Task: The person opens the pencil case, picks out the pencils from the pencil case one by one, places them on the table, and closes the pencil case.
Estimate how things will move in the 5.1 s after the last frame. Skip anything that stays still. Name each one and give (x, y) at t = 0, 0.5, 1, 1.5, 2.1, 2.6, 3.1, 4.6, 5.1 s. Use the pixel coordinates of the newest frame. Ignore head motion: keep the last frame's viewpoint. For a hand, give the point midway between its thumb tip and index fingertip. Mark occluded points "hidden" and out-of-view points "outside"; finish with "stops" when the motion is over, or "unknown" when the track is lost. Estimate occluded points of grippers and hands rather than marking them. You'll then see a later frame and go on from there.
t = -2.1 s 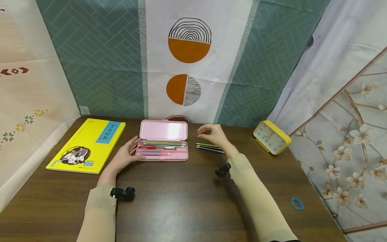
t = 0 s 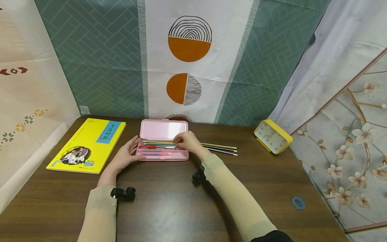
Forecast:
green striped pencil: (163, 143) (163, 142) (168, 137) (185, 134) (208, 141) (217, 148) (217, 152) stops
right hand: (173, 143) (174, 141) (180, 136) (199, 134) (218, 142) (225, 149) (226, 153) stops

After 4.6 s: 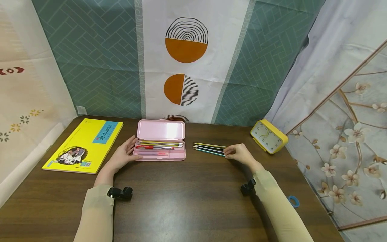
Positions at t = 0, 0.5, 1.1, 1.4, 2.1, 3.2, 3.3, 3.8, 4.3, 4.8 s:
right hand: (223, 155) (223, 154) (215, 145) (206, 140) (185, 135) (173, 144) stops

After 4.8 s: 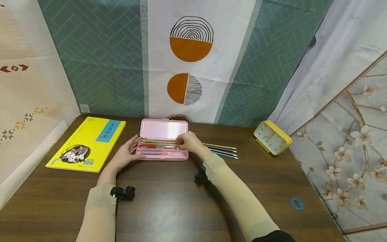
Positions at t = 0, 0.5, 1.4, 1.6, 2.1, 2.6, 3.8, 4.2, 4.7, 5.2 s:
yellow striped pencil: (162, 143) (162, 142) (162, 140) (163, 139) (167, 132) (181, 132) (212, 145) (216, 152) (217, 154) (218, 155)
right hand: (175, 145) (175, 145) (177, 140) (178, 139) (184, 132) (197, 132) (227, 149) (231, 153) (230, 155) (230, 157)

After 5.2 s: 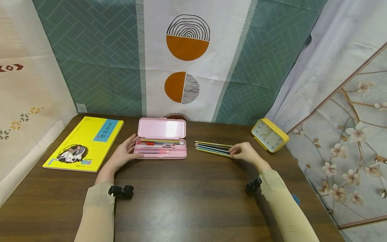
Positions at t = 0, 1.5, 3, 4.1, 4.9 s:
yellow striped pencil: (215, 153) (216, 154) (226, 156) stops
right hand: (228, 155) (227, 153) (178, 136) (173, 143) (173, 144)

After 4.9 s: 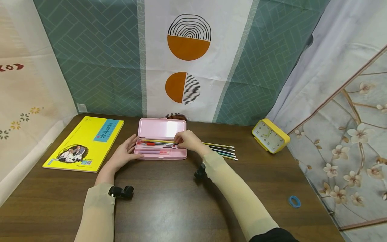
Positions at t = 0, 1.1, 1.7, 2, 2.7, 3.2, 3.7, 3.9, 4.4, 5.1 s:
black striped pencil: (161, 143) (161, 143) (162, 142) (161, 142) (162, 139) (167, 131) (181, 123) (188, 124) (203, 132) (212, 147)
right hand: (174, 144) (172, 144) (172, 144) (172, 142) (175, 138) (182, 130) (197, 125) (203, 126) (216, 136) (225, 151)

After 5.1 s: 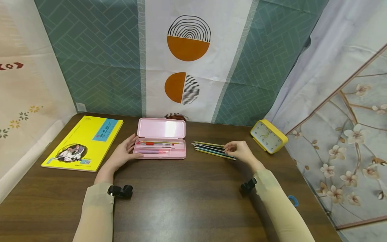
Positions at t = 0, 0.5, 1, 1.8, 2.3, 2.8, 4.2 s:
black striped pencil: (211, 147) (213, 154) (215, 156) (214, 156) (215, 157) (224, 160) (224, 160)
right hand: (223, 151) (225, 155) (225, 158) (225, 159) (225, 158) (217, 149) (175, 138)

